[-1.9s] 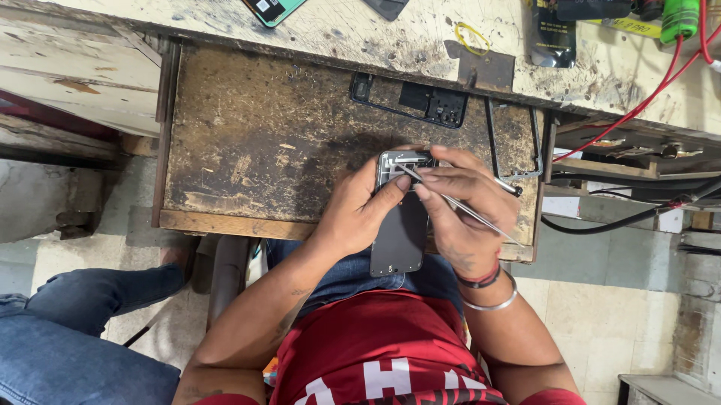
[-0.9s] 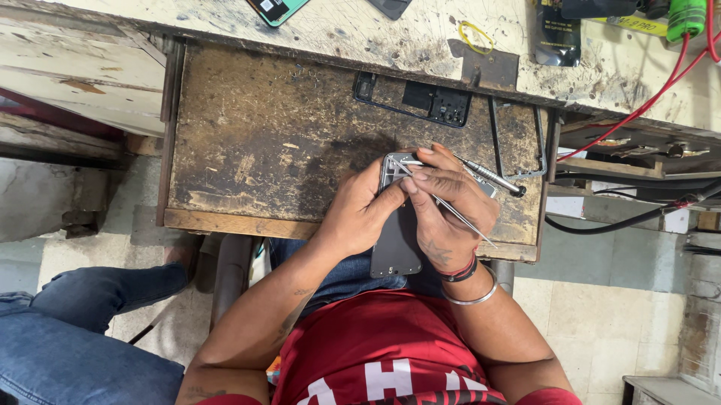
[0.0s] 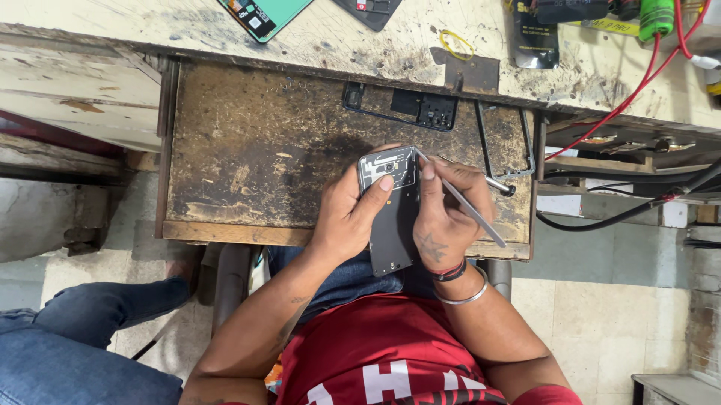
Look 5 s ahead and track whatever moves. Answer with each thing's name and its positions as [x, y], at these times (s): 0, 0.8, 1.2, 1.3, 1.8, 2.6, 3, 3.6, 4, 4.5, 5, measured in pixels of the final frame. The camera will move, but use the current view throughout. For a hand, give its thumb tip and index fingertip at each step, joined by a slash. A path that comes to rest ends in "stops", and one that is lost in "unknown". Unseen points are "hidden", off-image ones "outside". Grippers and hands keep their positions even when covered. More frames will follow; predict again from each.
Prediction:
black phone chassis with silver pattern: [391, 210] [379, 207] [360, 185] [358, 186] [347, 184] [402, 182] [397, 181] [417, 173] [408, 180] [432, 159] [443, 149]
long metal tweezers: [460, 198] [458, 213] [430, 219] [424, 220] [418, 210] [465, 203] [466, 206] [479, 204] [469, 213] [491, 201] [487, 205]
left hand: [391, 177]/[395, 150] [372, 178]/[374, 150] [342, 171]/[327, 141] [331, 171]/[321, 144] [303, 133]/[299, 161] [352, 147]/[358, 122] [374, 129]/[353, 150] [397, 138]/[400, 101] [422, 142]/[409, 121] [404, 122]/[397, 102] [419, 128]/[423, 143]
right hand: [430, 167]/[438, 168] [422, 178]/[430, 180] [422, 215]/[412, 199] [411, 218]/[403, 208] [406, 211]/[397, 191] [444, 197]/[426, 193] [444, 200]/[429, 193] [458, 197]/[440, 191] [450, 203]/[434, 196] [472, 194]/[452, 183] [460, 198]/[456, 183]

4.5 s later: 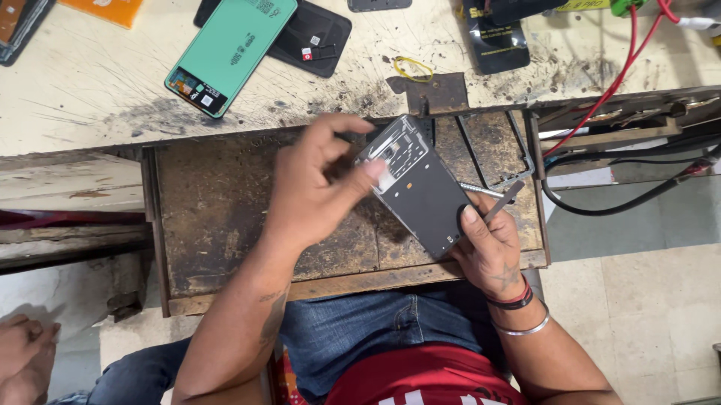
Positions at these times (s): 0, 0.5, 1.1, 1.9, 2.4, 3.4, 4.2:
black phone chassis with silver pattern: [417, 186] [426, 173] [430, 171] [428, 179] stops
long metal tweezers: [491, 214] [488, 218] [481, 224] [468, 231] stops
left hand: [376, 160]/[367, 139] [393, 162]/[403, 174] [396, 165]/[406, 162] [387, 160]/[382, 173] [385, 160]/[377, 167] [386, 160]/[377, 171] [385, 159]/[374, 174]
right hand: [469, 211]/[447, 201] [458, 217]/[451, 200] [449, 221]/[451, 200] [430, 226]/[441, 212] stops

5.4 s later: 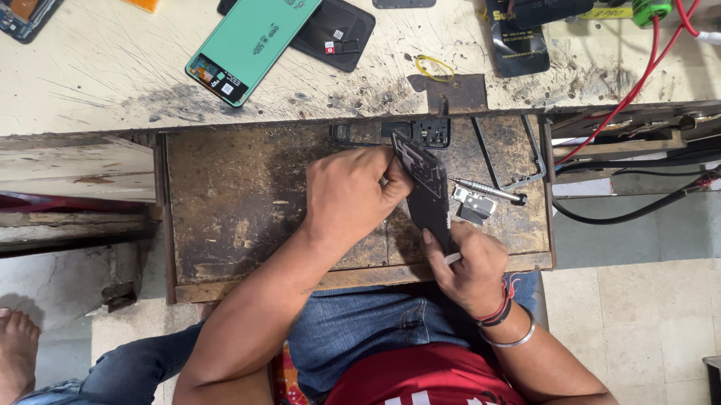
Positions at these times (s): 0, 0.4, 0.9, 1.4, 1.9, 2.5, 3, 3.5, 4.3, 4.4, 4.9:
black phone chassis with silver pattern: [426, 191] [440, 178] [443, 175] [430, 184] [485, 155] [463, 138] [473, 184] [472, 188] [462, 190] stops
long metal tweezers: [453, 258] [478, 234] [481, 231] [467, 242] [503, 220] [595, 230] [490, 231] [488, 233] [560, 212] [524, 216] [559, 203]
left hand: [404, 161]/[379, 178] [400, 158]/[388, 165] [411, 149]/[407, 138] [394, 157]/[389, 153] [443, 198]/[441, 154] [433, 170]/[431, 175] [441, 201]/[443, 198] [440, 203]/[446, 198] [438, 204]/[427, 211] stops
right hand: [428, 233]/[449, 229] [440, 225]/[457, 214] [443, 224]/[455, 211] [432, 230]/[452, 223] [461, 217]/[477, 205] [582, 227]/[538, 220] [455, 217]/[461, 210] [453, 217]/[463, 213] [506, 184]/[515, 179] [498, 192]/[504, 189] [519, 175]/[529, 168]

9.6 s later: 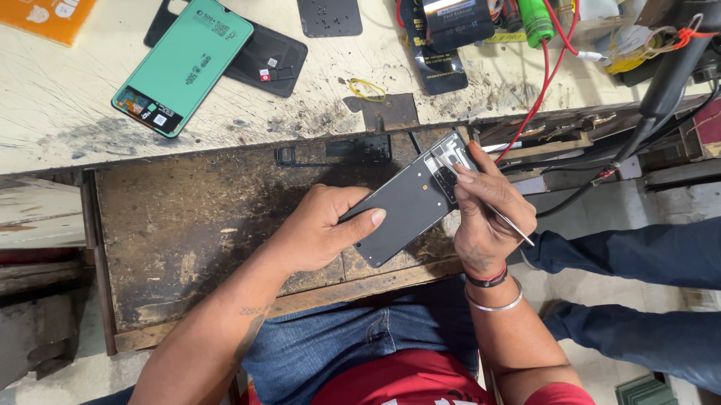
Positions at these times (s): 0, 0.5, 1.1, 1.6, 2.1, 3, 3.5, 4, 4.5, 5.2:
long metal tweezers: [488, 204] [486, 205] [489, 204] [496, 204] [479, 206] [456, 213] [468, 212] [534, 208] [519, 200] [501, 189]
left hand: [383, 214]/[378, 225] [382, 215]/[379, 223] [383, 213]/[376, 224] [384, 215]/[378, 224] [382, 213]/[376, 225] [382, 209]/[378, 220] [383, 210]/[380, 219] [384, 212]/[379, 221] [383, 208]/[376, 218] [385, 206]/[387, 207]
right hand: [455, 180]/[461, 176] [454, 181]/[459, 179] [457, 180]/[463, 176] [466, 177]/[472, 170] [447, 184]/[451, 182] [426, 203]/[430, 198] [441, 190]/[447, 184] [520, 189]/[521, 173] [476, 185]/[483, 171] [465, 171]/[463, 154]

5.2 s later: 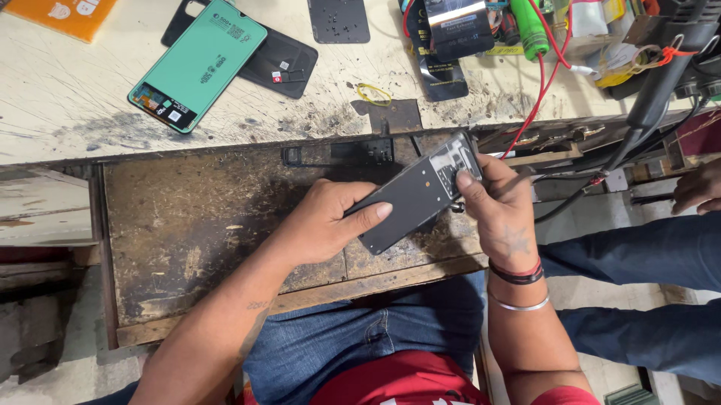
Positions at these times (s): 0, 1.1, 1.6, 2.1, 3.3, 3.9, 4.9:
black phone chassis with silver pattern: [412, 194] [412, 191] [399, 188] [365, 192] [370, 211] [371, 220] [371, 222]
long metal tweezers: [499, 192] [500, 219] [474, 225] [464, 218] [441, 217] [409, 217] [410, 215]
left hand: [389, 206]/[389, 208] [360, 165]/[375, 164] [385, 221]/[389, 147] [365, 200]/[383, 168] [376, 207]/[396, 187] [380, 214]/[394, 190] [378, 215]/[393, 192]
right hand: [465, 175]/[463, 158] [465, 202]/[465, 193] [440, 219]/[438, 193] [460, 220]/[451, 208] [394, 219]/[405, 212] [359, 213]/[371, 206] [361, 214]/[372, 207]

